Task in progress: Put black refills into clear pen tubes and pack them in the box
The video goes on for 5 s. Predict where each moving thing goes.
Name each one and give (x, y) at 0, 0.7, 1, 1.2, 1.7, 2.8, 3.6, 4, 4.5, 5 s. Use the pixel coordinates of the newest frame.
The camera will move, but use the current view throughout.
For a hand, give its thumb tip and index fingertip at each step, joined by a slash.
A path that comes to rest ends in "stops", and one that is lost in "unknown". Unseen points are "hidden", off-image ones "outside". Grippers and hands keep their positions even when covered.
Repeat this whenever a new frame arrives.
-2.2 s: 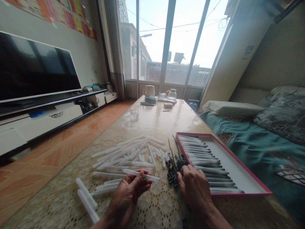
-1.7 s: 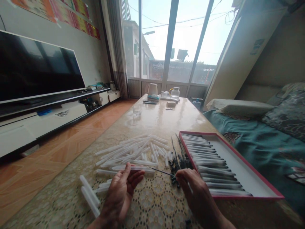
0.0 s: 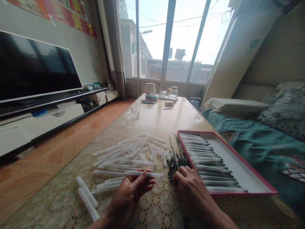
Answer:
small black end plug: hidden (175, 158) (167, 160) (163, 170) (163, 171) (165, 175) stops
right hand: (181, 183)/(176, 185) (176, 156)/(175, 160) (168, 159)/(169, 162) (163, 171)/(165, 171) (163, 174)/(164, 173) (166, 173)/(167, 187) (166, 175)/(165, 182) (165, 175)/(165, 183) (165, 175)/(165, 182) (166, 174)/(167, 187)

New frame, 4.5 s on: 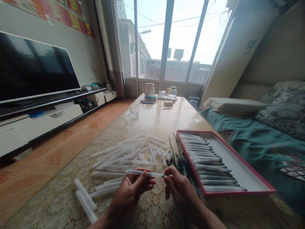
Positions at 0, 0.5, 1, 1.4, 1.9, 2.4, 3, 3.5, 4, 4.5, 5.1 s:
clear pen tube: (145, 174) (145, 173) (144, 173) (146, 174) (155, 175) (173, 161) (174, 161) (175, 161) (171, 172) (165, 176) (164, 184)
clear pen cap: hidden hidden hidden hidden hidden hidden hidden (152, 148) (150, 173) (150, 175) (154, 182)
left hand: (149, 173)/(150, 173) (150, 173)/(151, 173) (148, 172)/(149, 172) (148, 173)/(151, 173) (150, 175)/(150, 174) (149, 176)/(148, 173) (149, 159)/(155, 163) (154, 156)/(155, 158) (150, 171)/(149, 175) (151, 174)/(150, 177) (155, 182)/(155, 184)
right hand: (164, 175)/(165, 183) (166, 174)/(166, 187) (164, 176)/(165, 182) (166, 173)/(170, 186) (166, 177)/(161, 173) (178, 166)/(175, 164) (180, 166)/(177, 164) (182, 167)/(177, 163) (179, 177)/(176, 178) (172, 179)/(170, 181) (167, 186)/(169, 195)

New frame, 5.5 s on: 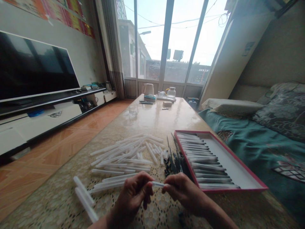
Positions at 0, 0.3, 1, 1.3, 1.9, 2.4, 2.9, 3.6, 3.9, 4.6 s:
clear pen tube: (162, 185) (180, 165) (215, 180) hidden hidden hidden hidden hidden hidden hidden
clear pen cap: (152, 183) (169, 161) (202, 180) hidden hidden hidden hidden hidden hidden hidden
clear pen tube: (151, 152) (151, 152) (151, 152) (151, 152) (152, 152) (145, 172) (139, 171) (130, 165) (129, 165) (136, 166)
black pen refill: hidden hidden hidden hidden hidden hidden hidden (163, 163) (158, 168) hidden
left hand: (154, 183)/(154, 186) (147, 171)/(147, 168) (146, 169)/(146, 169) (143, 168)/(142, 171) (142, 168)/(140, 170) (148, 173)/(150, 170) (143, 169)/(142, 171) (132, 165)/(131, 165) (132, 165)/(132, 165) (138, 168)/(137, 167)
right hand: (163, 187)/(164, 199) (187, 170)/(181, 169) (217, 181)/(211, 181) (193, 166)/(191, 172) (163, 157)/(162, 159) (169, 168)/(170, 173) (174, 170)/(176, 172) (170, 167)/(168, 170) (167, 172)/(164, 176) (170, 173)/(169, 176)

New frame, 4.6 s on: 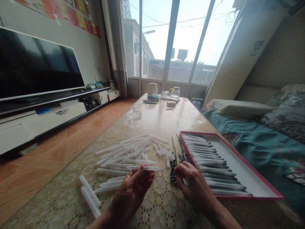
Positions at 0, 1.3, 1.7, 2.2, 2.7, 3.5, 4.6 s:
clear pen tube: (143, 167) (147, 172) (147, 173) (147, 172) (147, 173) (148, 173) (153, 172)
small black end plug: hidden (165, 177) (165, 175) (165, 176) (166, 177) (166, 177) (172, 173)
left hand: (145, 169)/(144, 168) (151, 171)/(150, 171) stops
right hand: (178, 175)/(176, 178) (165, 180)/(167, 182) (164, 176)/(166, 180) (164, 177)/(165, 182) (166, 175)/(168, 189) (167, 174)/(167, 188) (170, 170)/(174, 185)

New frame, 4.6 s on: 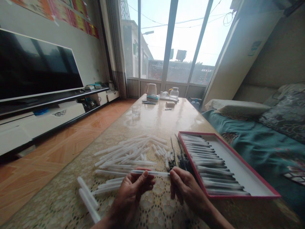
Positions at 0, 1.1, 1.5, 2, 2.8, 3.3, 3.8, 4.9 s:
clear pen tube: (151, 173) (175, 159) (177, 158) (174, 159) (168, 173) (164, 178) (165, 183) (215, 170)
clear pen cap: hidden hidden hidden (156, 157) (149, 174) (150, 177) (154, 182) (202, 168)
left hand: (149, 173)/(150, 173) (154, 159)/(160, 158) (162, 154)/(163, 149) (157, 158)/(157, 160) (149, 172)/(148, 174) (151, 175)/(149, 177) (156, 182)/(154, 183) (138, 161)/(137, 159)
right hand: (169, 171)/(172, 186) (179, 163)/(175, 166) (180, 163)/(177, 167) (180, 166)/(175, 161) (179, 181)/(175, 179) (169, 181)/(167, 182) (170, 184)/(171, 192) (220, 172)/(216, 172)

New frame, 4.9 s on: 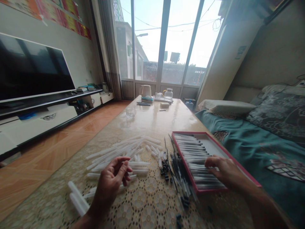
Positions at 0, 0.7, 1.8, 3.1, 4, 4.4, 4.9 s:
clear pen tube: (137, 163) (137, 163) (139, 176) (133, 172) (136, 174) stops
left hand: (131, 162)/(130, 161) (122, 158)/(120, 157) (142, 173)/(141, 176) (138, 172)/(138, 172) (141, 174)/(140, 175) (141, 174)/(142, 174) (142, 174)/(143, 174)
right hand: (210, 169)/(207, 169) (154, 168)/(150, 165) (163, 144)/(166, 141) (161, 176)/(165, 183) (172, 181)/(168, 181) (162, 177)/(163, 178) (157, 180)/(158, 181)

